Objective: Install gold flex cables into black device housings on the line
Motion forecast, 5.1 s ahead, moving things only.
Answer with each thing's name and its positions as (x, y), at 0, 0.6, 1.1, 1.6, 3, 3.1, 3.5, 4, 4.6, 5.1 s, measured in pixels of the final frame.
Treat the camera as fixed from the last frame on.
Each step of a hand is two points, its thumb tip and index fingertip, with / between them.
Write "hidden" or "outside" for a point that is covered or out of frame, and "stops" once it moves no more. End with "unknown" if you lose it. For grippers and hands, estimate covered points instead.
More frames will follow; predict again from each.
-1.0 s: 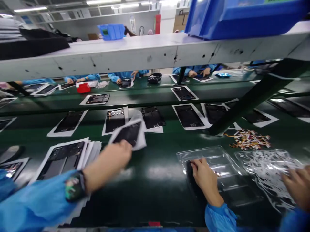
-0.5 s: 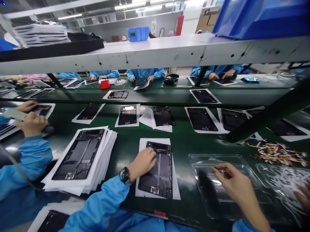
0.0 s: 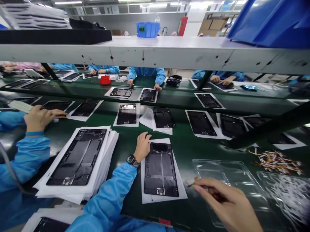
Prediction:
gold flex cable: (199, 184) (154, 154) (151, 151) (151, 151) (151, 150) (152, 149) (151, 151) stops
left hand: (150, 142)/(152, 137) (148, 162)/(150, 157) (149, 157)/(150, 158) (149, 160)/(152, 158) (153, 165)/(154, 160) (152, 164)/(154, 160) (149, 168)/(153, 163) (147, 169)/(148, 152) unknown
right hand: (196, 188)/(196, 186) (153, 148)/(153, 149) (150, 145)/(149, 144) (150, 147)/(151, 142) (155, 141)/(153, 141) (159, 143)/(154, 144) (160, 157)/(161, 159) (152, 164)/(151, 165) (150, 164)/(150, 166) (149, 164)/(149, 167)

